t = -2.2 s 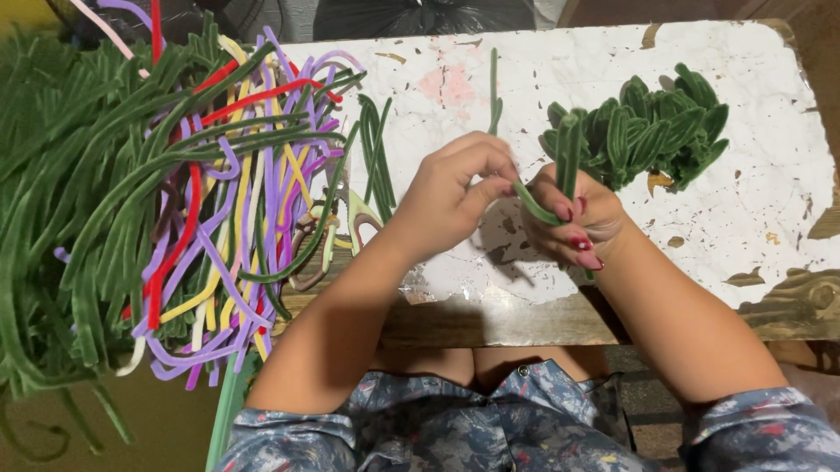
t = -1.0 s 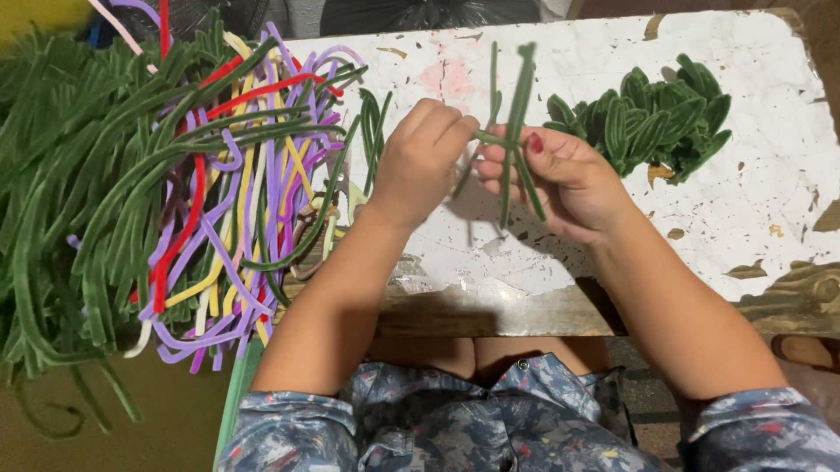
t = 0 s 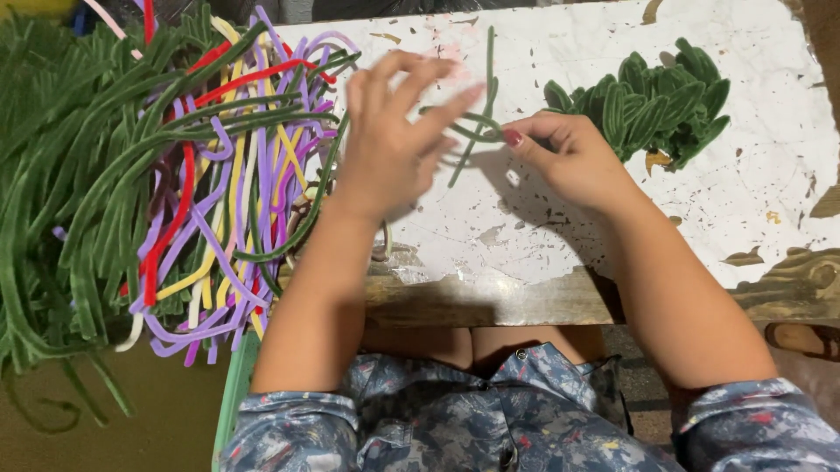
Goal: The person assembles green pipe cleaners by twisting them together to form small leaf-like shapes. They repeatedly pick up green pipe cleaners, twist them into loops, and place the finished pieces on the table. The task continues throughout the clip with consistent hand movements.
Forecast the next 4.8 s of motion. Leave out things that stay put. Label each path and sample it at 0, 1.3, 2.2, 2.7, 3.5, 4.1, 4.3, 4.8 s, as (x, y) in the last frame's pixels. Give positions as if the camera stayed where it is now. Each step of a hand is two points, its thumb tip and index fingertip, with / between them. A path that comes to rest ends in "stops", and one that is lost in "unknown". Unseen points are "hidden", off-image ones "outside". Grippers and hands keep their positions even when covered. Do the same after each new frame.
green pipe cleaner leaf: (483, 130) (511, 144) (491, 144) (518, 153) (500, 171) (497, 168) (499, 156) (504, 154)
left hand: (456, 131)/(481, 91) (492, 148)/(493, 150) (489, 144)/(496, 121) (498, 152)/(500, 145) (491, 177)/(494, 168) (493, 169)/(494, 174) (497, 171)/(500, 178) (512, 173)/(514, 196)
right hand: (507, 139)/(491, 137) (504, 145)/(501, 162) (502, 136)/(494, 148) (489, 159)/(488, 156) (491, 150)/(486, 144) (507, 137)/(505, 147) (503, 131)/(503, 142) (524, 125)/(522, 129)

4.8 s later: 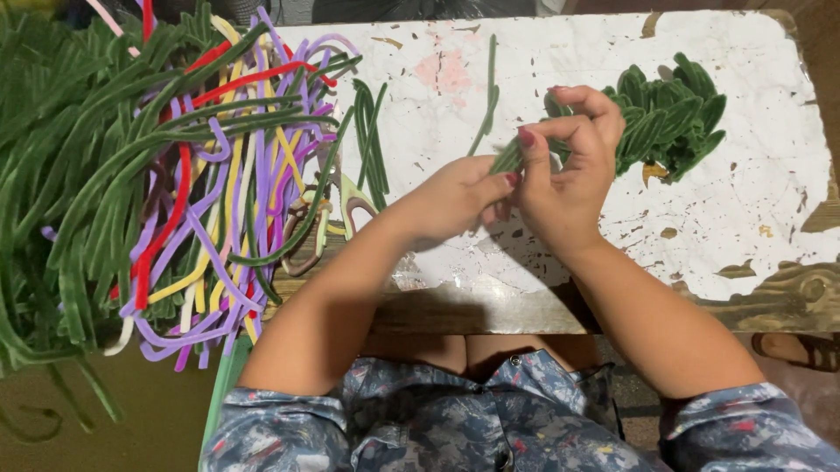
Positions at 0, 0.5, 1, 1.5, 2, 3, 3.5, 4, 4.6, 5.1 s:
green pipe cleaner leaf: (509, 157) (504, 171) (503, 176) (518, 180) (572, 150) (561, 154) (551, 151) (576, 153) (561, 140) (559, 137)
left hand: (517, 176)/(517, 199) (505, 197)/(501, 224) (501, 201)/(499, 235) (498, 216)/(485, 251) (523, 171)/(540, 145) (505, 174)/(515, 179) (513, 174)/(512, 177) (516, 173)/(529, 177) (517, 165)/(523, 167) (505, 157)/(507, 170)
right hand: (530, 129)/(528, 133) (521, 148)/(500, 147) (509, 145)/(520, 181) (481, 175)/(507, 229) (545, 134)/(526, 181) (527, 159)/(540, 209) (519, 153)/(534, 206) (549, 134)/(546, 192) (529, 129)/(531, 175) (520, 127)/(533, 188)

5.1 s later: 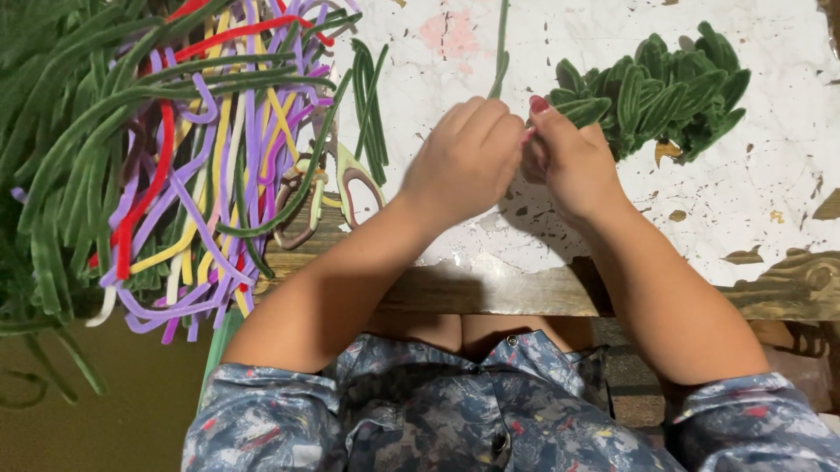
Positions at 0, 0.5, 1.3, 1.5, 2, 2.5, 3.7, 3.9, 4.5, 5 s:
green pipe cleaner leaf: (575, 113) (575, 122) (573, 134) (598, 127) (519, 111) hidden hidden hidden hidden hidden
green pipe cleaners for a leaf: (501, 55) (501, 55) (501, 55) (501, 55) hidden hidden (525, 75) (528, 69) (532, 77) (534, 77)
left hand: (517, 133)/(517, 148) (520, 116)/(529, 111) (524, 165)/(528, 185) (540, 157)/(543, 174) (519, 106)/(518, 76) (497, 82)/(499, 99) (397, 119)/(395, 125) (461, 108)/(461, 121) (501, 129)/(503, 135) (503, 112)/(506, 112)
right hand: (533, 102)/(544, 167) (542, 98)/(529, 160) (534, 125)/(553, 180) (554, 126)/(536, 168) (513, 141)/(510, 173) (516, 134)/(513, 169) (525, 108)/(535, 114) (517, 92)/(525, 103) (509, 91)/(509, 97) (517, 79)/(516, 94)

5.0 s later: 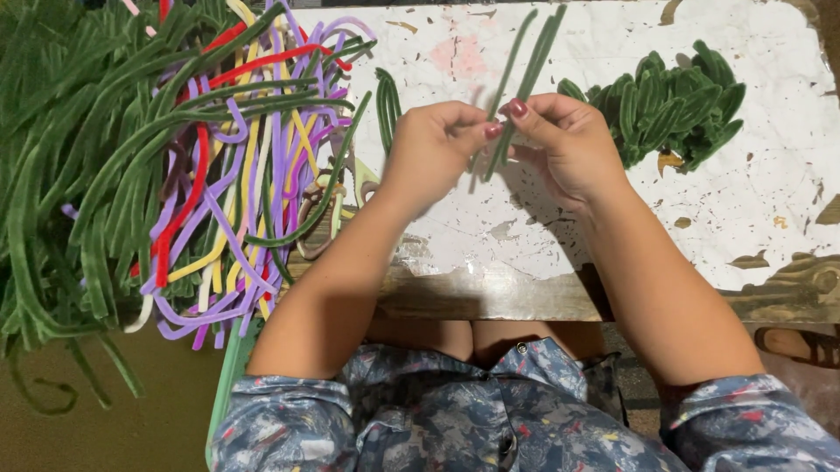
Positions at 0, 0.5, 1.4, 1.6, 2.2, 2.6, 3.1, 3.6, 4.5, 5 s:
green pipe cleaners for a leaf: (520, 97) (514, 89) (477, 113) (476, 113) (503, 112) (554, 144) (567, 153) (489, 121) (485, 141) (503, 155)
left hand: (494, 130)/(497, 129) (505, 138)/(499, 127) (473, 97)/(475, 98) (467, 95)/(470, 85) (476, 123)/(481, 133) (488, 156)/(481, 159) (505, 152)/(516, 138) (461, 100)/(452, 95) (449, 118)/(456, 121) (466, 153)/(497, 148)
right hand: (506, 99)/(506, 112) (504, 98)/(504, 106) (490, 135)/(496, 112) (487, 139)/(495, 122) (494, 134)/(520, 61) (544, 183)/(544, 187) (560, 194)/(559, 200) (491, 135)/(486, 133) (499, 158)/(497, 172) (501, 158)/(505, 176)

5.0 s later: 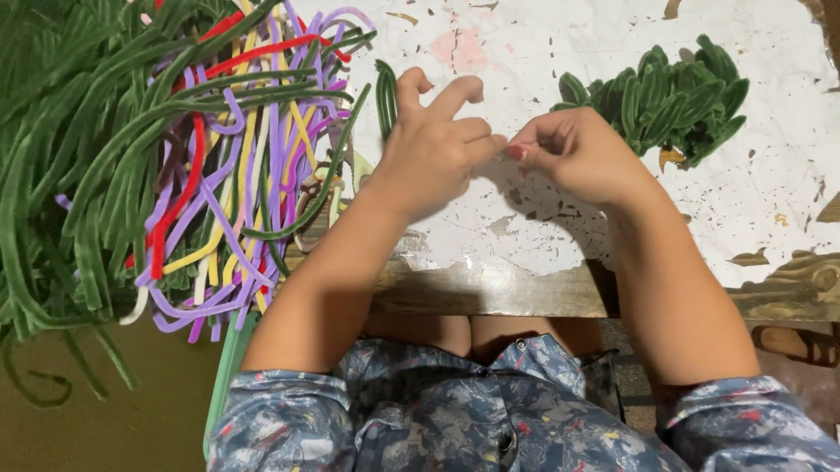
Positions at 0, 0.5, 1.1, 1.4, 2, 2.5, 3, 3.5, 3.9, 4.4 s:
green pipe cleaners for a leaf: (509, 148) (517, 145) (490, 127) (494, 130) (523, 134) (504, 169) (502, 180) (500, 176) (503, 166) (507, 159)
left hand: (473, 146)/(503, 141) (495, 119)/(526, 132) (490, 124)/(498, 144) (493, 132)/(502, 106) (510, 144)/(516, 129) (504, 143)/(512, 88) (489, 143)/(494, 157) (498, 155)/(494, 169) (497, 163)/(494, 183) (512, 176)/(499, 197)
right hand: (508, 152)/(511, 170) (530, 151)/(527, 163) (504, 138)/(496, 140) (506, 135)/(497, 140) (502, 147)/(504, 145) (508, 149)/(502, 142) (505, 160)/(504, 159) (507, 154)/(522, 150) (505, 145)/(519, 146) (504, 132)/(519, 137)

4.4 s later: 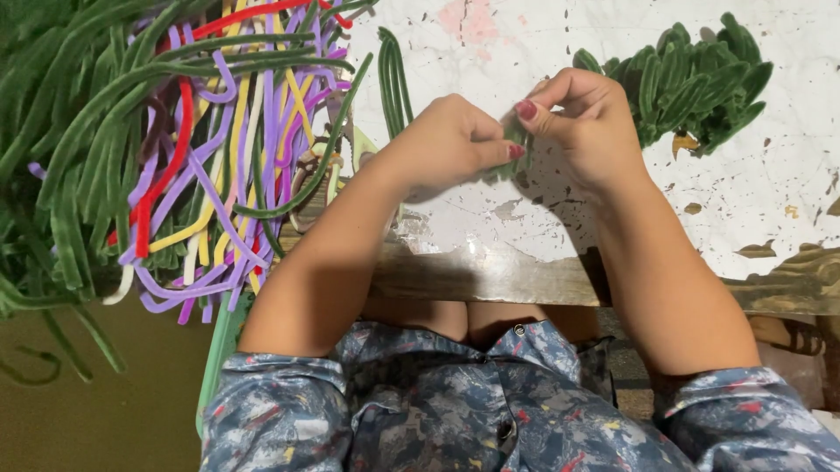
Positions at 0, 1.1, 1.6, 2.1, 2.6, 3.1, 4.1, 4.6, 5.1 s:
green pipe cleaners for a leaf: (516, 139) (517, 117) (522, 115) (522, 121) (532, 114) (581, 104) (572, 117) (565, 113) (578, 113)
left hand: (520, 157)/(505, 179) (527, 138)/(530, 161) (508, 156)/(495, 176) (512, 161)/(495, 186) (530, 147)/(530, 140) (536, 121)/(540, 103) (508, 103)/(514, 116) (516, 114)/(517, 118) (529, 126)/(534, 141)
right hand: (513, 109)/(530, 116) (525, 87)/(539, 99) (554, 94)/(526, 71) (548, 89)/(542, 87) (531, 95)/(540, 142) (566, 80)/(561, 132) (545, 118)/(553, 153) (535, 93)/(548, 137) (566, 90)/(540, 131)

